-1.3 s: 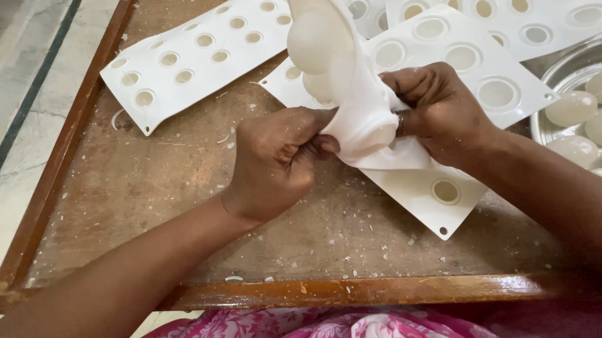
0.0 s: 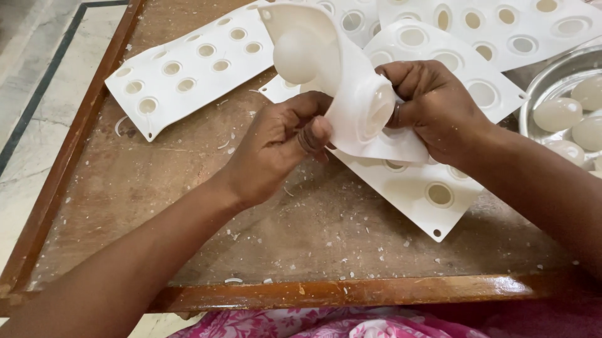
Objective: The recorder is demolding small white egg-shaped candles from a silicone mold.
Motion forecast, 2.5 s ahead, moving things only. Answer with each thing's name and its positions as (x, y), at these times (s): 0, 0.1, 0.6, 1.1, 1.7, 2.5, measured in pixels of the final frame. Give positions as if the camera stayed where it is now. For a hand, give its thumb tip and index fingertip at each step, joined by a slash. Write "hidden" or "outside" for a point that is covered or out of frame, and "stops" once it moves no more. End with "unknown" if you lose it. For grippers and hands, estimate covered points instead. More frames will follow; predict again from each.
white silicone egg mold: (362, 103) (365, 103) (372, 98) (364, 72) (392, 75) (398, 76)
white egg-shaped candle: (378, 111) (382, 107) (365, 112) (338, 79) (354, 126) (344, 96)
left hand: (338, 126)/(350, 120) (354, 145)/(352, 114) (361, 145)/(348, 129) (334, 120)/(323, 130) (343, 164)/(347, 157) (332, 114)/(325, 117)
right hand: (379, 123)/(357, 98) (382, 123)/(360, 98) (369, 114)/(354, 101) (349, 133)/(348, 56) (358, 147)/(346, 102) (349, 129)/(350, 67)

